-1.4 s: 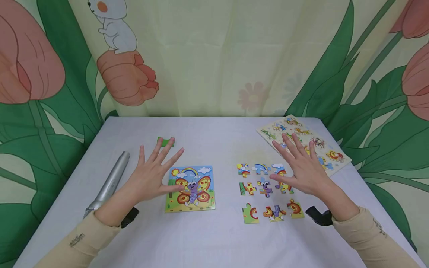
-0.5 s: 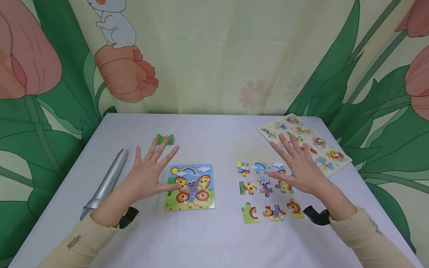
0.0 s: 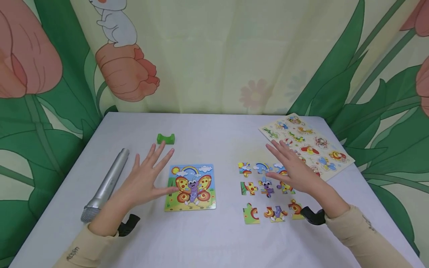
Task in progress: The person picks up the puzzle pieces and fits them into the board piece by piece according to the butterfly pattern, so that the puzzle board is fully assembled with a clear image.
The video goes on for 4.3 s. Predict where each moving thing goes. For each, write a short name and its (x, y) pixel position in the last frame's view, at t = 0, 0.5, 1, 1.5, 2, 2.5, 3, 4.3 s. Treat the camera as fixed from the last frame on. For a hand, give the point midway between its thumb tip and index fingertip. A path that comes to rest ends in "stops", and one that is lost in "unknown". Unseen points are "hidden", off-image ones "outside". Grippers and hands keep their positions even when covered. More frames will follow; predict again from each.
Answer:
sun puzzle piece: (245, 169) (245, 169) (245, 169) (245, 169) (244, 170) (244, 169) (237, 169) (200, 171)
left hand: (177, 170) (178, 179) (180, 185) (182, 190) (180, 195) (181, 194) (183, 191) (184, 190)
right hand: (270, 160) (261, 163) (254, 167) (250, 170) (249, 170) (249, 170) (242, 170) (205, 173)

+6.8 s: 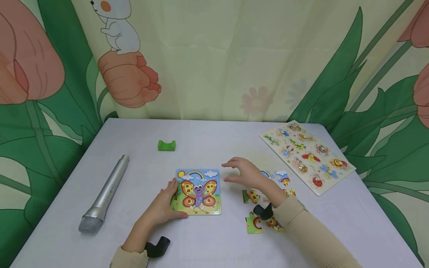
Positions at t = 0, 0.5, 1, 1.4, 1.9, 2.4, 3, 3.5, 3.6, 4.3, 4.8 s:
rainbow puzzle piece: (265, 174) (265, 174) (262, 175) (263, 176) (261, 174) (249, 172) (226, 174) (206, 176) (203, 177) (195, 177) (195, 176)
right hand: (225, 173) (250, 171) (264, 175) (268, 176) (266, 175) (254, 173) (230, 175) (211, 178) (208, 179) (200, 180) (199, 180)

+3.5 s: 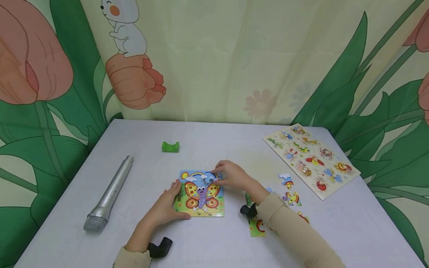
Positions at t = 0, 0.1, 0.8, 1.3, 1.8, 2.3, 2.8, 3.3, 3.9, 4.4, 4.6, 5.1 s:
rainbow puzzle piece: (210, 177) (206, 178) (199, 178) stops
right hand: (214, 180) (211, 180) (203, 181) (202, 182) (202, 182) (203, 181) (215, 178) (240, 173) (271, 176) (286, 179) (288, 180) (290, 181)

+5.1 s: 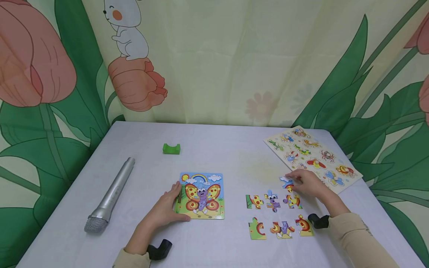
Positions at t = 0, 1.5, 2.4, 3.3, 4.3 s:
cloud and wing tip puzzle piece: (288, 182) (254, 179) (218, 181) stops
right hand: (291, 183) (258, 180) (222, 183) (215, 184) (215, 185)

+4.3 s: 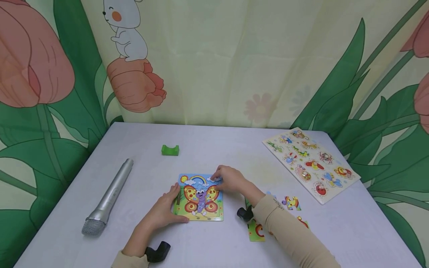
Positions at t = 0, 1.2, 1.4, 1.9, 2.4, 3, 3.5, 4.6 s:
tree and wing puzzle piece: (252, 203) (252, 203) (252, 203) (254, 203) (253, 203) (245, 200) (227, 196) (189, 193)
right hand: (214, 186) (241, 198) (248, 201) (255, 207) (254, 205) (247, 204) (229, 200) (191, 198)

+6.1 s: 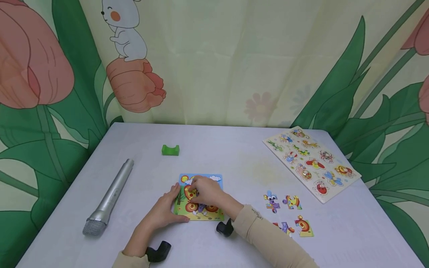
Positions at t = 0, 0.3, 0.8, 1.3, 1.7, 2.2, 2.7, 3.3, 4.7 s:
butterfly face puzzle piece: (271, 202) (271, 202) (271, 202) (271, 202) (271, 202) (271, 200) (271, 203) (253, 197) (204, 190)
right hand: (190, 198) (194, 195) (216, 189) (247, 189) (261, 195) (271, 202) (274, 203) (258, 198) (206, 193)

